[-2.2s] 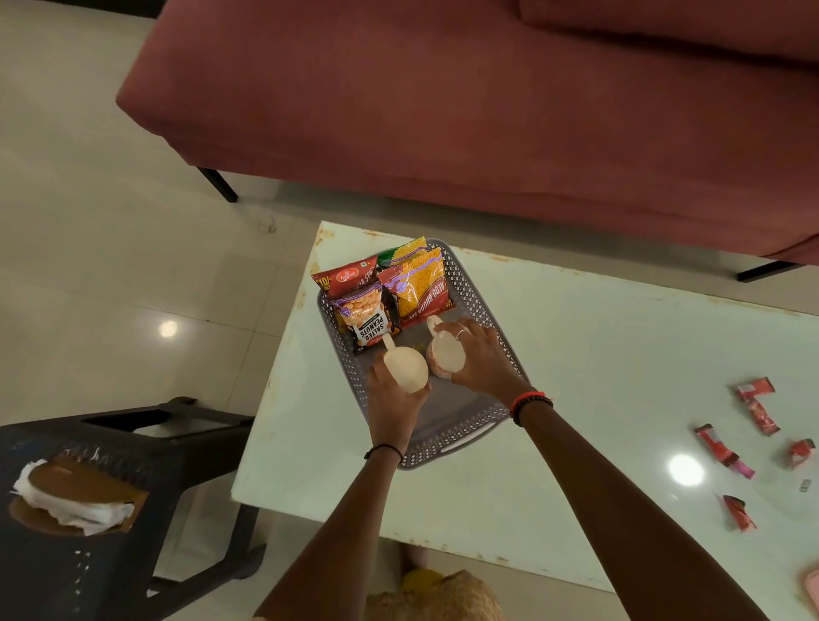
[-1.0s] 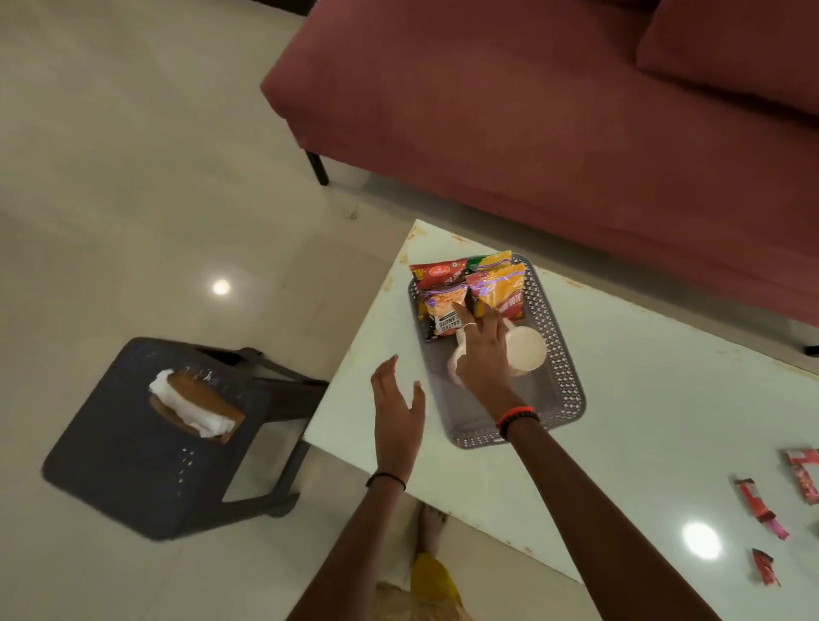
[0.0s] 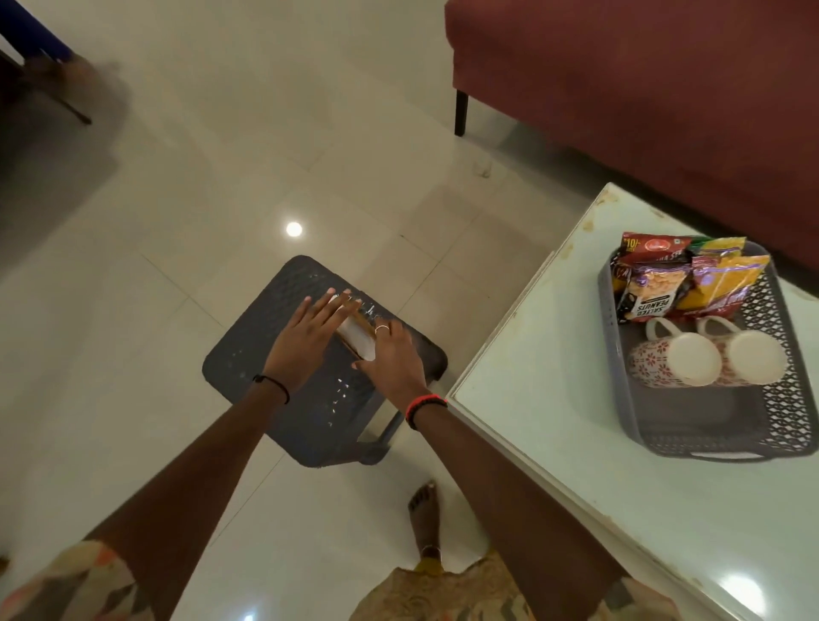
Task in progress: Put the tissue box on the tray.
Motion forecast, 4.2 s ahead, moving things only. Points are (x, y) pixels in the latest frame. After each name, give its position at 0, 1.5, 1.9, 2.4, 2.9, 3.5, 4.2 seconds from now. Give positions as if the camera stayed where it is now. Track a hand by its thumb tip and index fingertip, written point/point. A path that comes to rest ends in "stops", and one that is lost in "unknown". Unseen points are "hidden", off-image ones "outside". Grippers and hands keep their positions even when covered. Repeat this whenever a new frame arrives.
wooden tissue holder with tissues: (357, 333) (752, 430) (737, 431) (708, 421) (702, 414) (695, 416) (695, 416)
gray perforated plastic tray: (708, 352) (708, 352) (708, 352) (708, 352) (708, 352) (708, 352) (691, 356)
left hand: (317, 336)/(350, 298) (767, 455)/(761, 412) (751, 453)/(750, 421) (720, 442)/(718, 403) (703, 453)/(704, 418) (729, 300)/(719, 292) (693, 228)/(679, 234)
right hand: (353, 364)/(376, 329) (817, 462)/(812, 432) (806, 456)/(784, 426) (794, 450)/(764, 413) (785, 455)/(762, 423) (764, 472)/(757, 475) (723, 448)/(734, 455)

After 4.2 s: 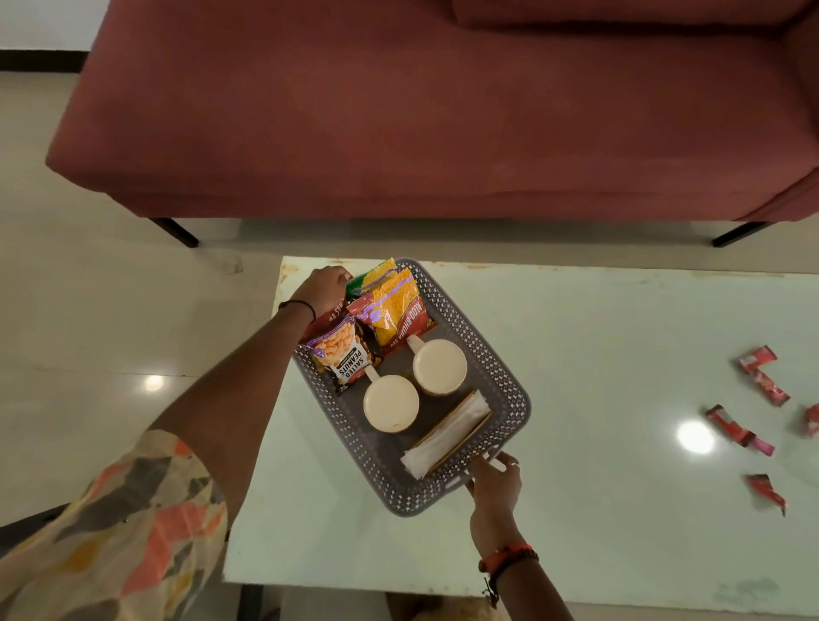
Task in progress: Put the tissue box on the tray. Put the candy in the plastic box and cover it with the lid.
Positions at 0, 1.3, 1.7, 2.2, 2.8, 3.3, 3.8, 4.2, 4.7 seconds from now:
floral ceramic cup: (390, 402) (594, 489) (628, 433) (615, 426) (607, 425) stops
floral ceramic cup: (439, 366) (602, 416) (627, 368) (608, 363) (597, 361) stops
wooden tissue holder with tissues: (447, 434) (641, 468) (661, 407) (646, 400) (639, 397) (634, 389) stops
gray perforated plastic tray: (409, 385) (570, 454) (605, 404) (593, 401) (586, 400) stops
left hand: (342, 276)/(345, 281) (437, 398)/(448, 423) (473, 375)/(485, 396) (467, 380)/(479, 401) (464, 379)/(462, 393) (553, 452)/(546, 443) (744, 604)/(744, 595) (817, 564)/(809, 557) (780, 468)/(777, 462)
right hand: (474, 456)/(489, 452) (723, 486)/(703, 478) (750, 425)/(732, 425) (730, 409)/(710, 408) (720, 396)/(698, 386) (763, 460)/(751, 447) outside outside (807, 508)/(803, 486)

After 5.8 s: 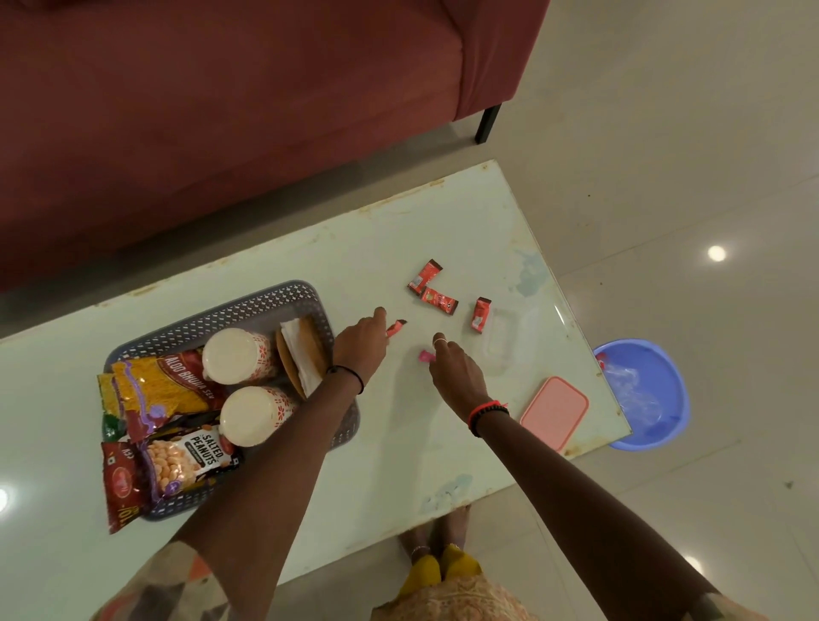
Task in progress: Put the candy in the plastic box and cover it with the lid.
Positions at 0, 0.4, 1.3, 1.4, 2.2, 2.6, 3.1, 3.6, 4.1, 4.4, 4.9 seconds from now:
red wrapped candy: (394, 328) (365, 280) (417, 265) (415, 265) (417, 316) (472, 321) (509, 319) hidden hidden hidden hidden
pink wrapped candy: (425, 356) (423, 354) hidden hidden (513, 321) (523, 322) (523, 322) hidden hidden hidden hidden
red wrapped candy: (425, 275) (425, 275) (425, 275) (426, 270) (429, 322) (481, 327) (514, 323) hidden hidden hidden hidden
red wrapped candy: (439, 301) (439, 301) (439, 301) (439, 301) (439, 301) (439, 301) (439, 301) (445, 301) (441, 304) (442, 298) (474, 298)
red wrapped candy: (480, 314) (480, 314) (480, 314) (480, 314) (480, 314) (480, 314) (480, 314) (480, 314) (479, 316) (478, 317) (506, 276)
left hand: (388, 334)/(379, 321) (375, 293)/(367, 291) (420, 278)/(410, 280) (417, 277)/(408, 284) (431, 324)/(429, 332) (485, 333)/(480, 338) (516, 333)/(502, 319) (445, 302)/(450, 299) (431, 302)/(448, 286) (433, 292)/(431, 284) (486, 305)/(467, 304)
right hand: (439, 358)/(439, 344) (427, 352)/(427, 348) (492, 274)/(491, 277) (494, 271)/(495, 276) (512, 334)/(516, 318) (553, 322)/(544, 317) (577, 327)/(568, 324) (502, 295)/(509, 291) (486, 299)/(481, 290) (487, 286)/(476, 289) (523, 277)/(522, 276)

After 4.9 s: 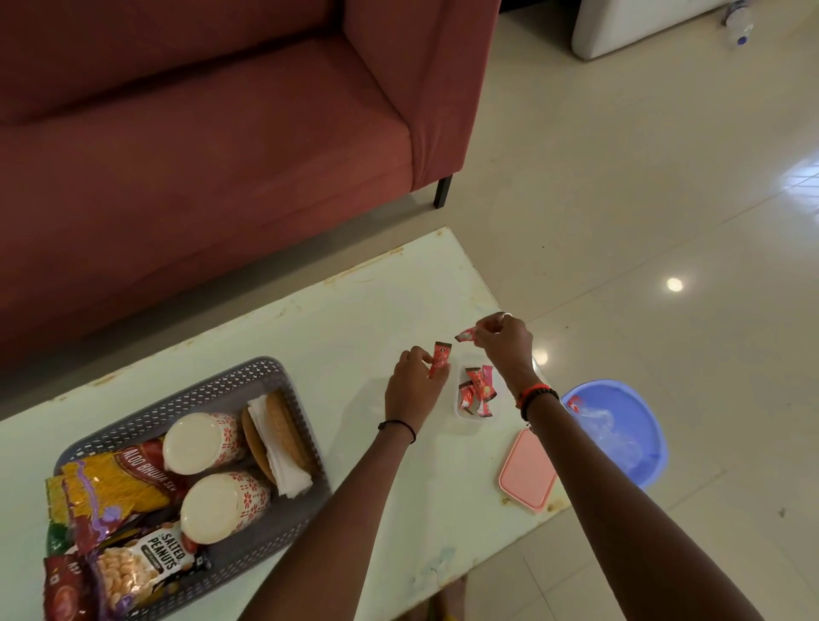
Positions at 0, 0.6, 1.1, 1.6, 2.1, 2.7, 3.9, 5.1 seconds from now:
red wrapped candy: (440, 357) (473, 382) hidden hidden hidden hidden hidden hidden
red wrapped candy: (467, 334) (503, 375) (519, 389) (489, 385) hidden hidden hidden hidden
pink plastic lid: (527, 470) (527, 470) (527, 470) (527, 470) (527, 470) (535, 466) (483, 387) (478, 391)
left hand: (449, 365)/(432, 365) (481, 396)/(459, 383) (461, 393)/(457, 396) (444, 395)/(448, 395) (444, 399)/(449, 396) (451, 400)/(450, 398) (450, 408)/(450, 398) (455, 409)/(450, 405)
right hand: (482, 335)/(481, 333) (513, 372)/(519, 376) (540, 384)/(538, 383) (504, 382)/(496, 382) (542, 416)/(546, 411) (513, 452)/(559, 433) (467, 400)/(497, 368) (502, 406)/(498, 399)

